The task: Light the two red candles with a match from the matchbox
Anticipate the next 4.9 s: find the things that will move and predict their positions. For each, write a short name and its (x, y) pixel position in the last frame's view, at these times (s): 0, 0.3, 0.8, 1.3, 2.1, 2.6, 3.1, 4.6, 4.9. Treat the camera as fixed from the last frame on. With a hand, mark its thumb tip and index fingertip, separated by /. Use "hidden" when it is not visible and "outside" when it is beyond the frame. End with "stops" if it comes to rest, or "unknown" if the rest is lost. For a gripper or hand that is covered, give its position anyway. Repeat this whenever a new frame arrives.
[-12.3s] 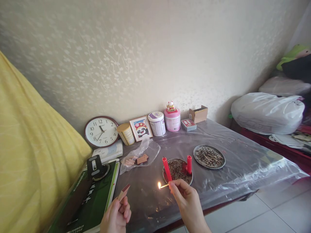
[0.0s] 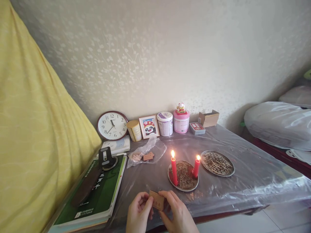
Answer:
small brown matchbox: (157, 201) (157, 200) (157, 199) (156, 197) (152, 197) (149, 197) (149, 197) (153, 201) (152, 200)
left hand: (154, 195)/(151, 200) (154, 196)/(152, 200) (153, 195)/(153, 200) (152, 196)/(147, 191) (152, 196)/(149, 184) (148, 194)/(146, 184) (152, 194)/(147, 186) (156, 198)/(152, 190) (155, 197)/(151, 190)
right hand: (166, 214)/(158, 195) (166, 212)/(157, 195) (165, 208)/(160, 194) (166, 206)/(161, 195) (167, 208)/(160, 192) (167, 208)/(161, 192) (168, 204)/(162, 192) (168, 201)/(163, 205) (169, 196)/(165, 204)

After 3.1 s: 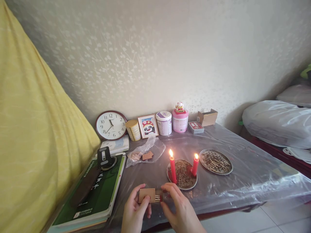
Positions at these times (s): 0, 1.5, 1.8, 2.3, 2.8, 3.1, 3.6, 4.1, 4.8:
small brown matchbox: (148, 195) (152, 200) (151, 199) (148, 197) (151, 198) (157, 202) (151, 200) (152, 200) (148, 205)
wooden match: hidden hidden (162, 197) (162, 191) (162, 191) (161, 192) (162, 190) (159, 193) (157, 198)
left hand: (151, 193)/(146, 185) (155, 197)/(151, 189) (154, 196)/(150, 189) (150, 194)/(146, 187) (153, 196)/(150, 187) (161, 201)/(161, 195) (155, 198)/(153, 194) (153, 195)/(151, 195) (151, 196)/(154, 197)
right hand: (167, 203)/(161, 191) (167, 200)/(162, 203) (168, 195)/(164, 202) (168, 190)/(167, 197) (167, 191)/(166, 198) (168, 192)/(165, 197) (169, 191)/(166, 195) (166, 194)/(164, 199) (158, 201)/(158, 208)

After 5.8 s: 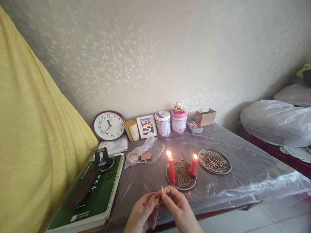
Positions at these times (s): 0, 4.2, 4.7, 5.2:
small brown matchbox: (155, 201) hidden hidden (146, 193)

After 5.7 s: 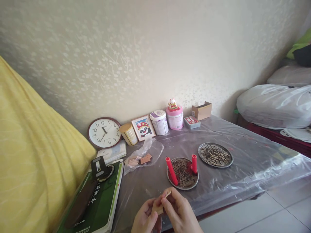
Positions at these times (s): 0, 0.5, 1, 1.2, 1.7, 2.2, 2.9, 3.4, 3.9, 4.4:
small brown matchbox: (158, 206) (159, 206) (152, 199) stops
wooden match: (168, 195) (169, 192) (171, 186) (171, 185) (165, 191) (163, 196) (163, 199) stops
left hand: (155, 210)/(162, 201) (158, 212)/(162, 202) (146, 204)/(153, 195) (145, 203)/(153, 194) (146, 204)/(154, 197) (147, 204)/(156, 200) stops
right hand: (162, 196)/(162, 203) (163, 194)/(163, 201) (166, 189)/(167, 190) (167, 188)/(168, 181) (169, 190)/(167, 192) (167, 196)/(164, 198) (164, 200)/(163, 201) (165, 199)/(165, 204) (165, 197)/(164, 201) (165, 200)/(164, 206)

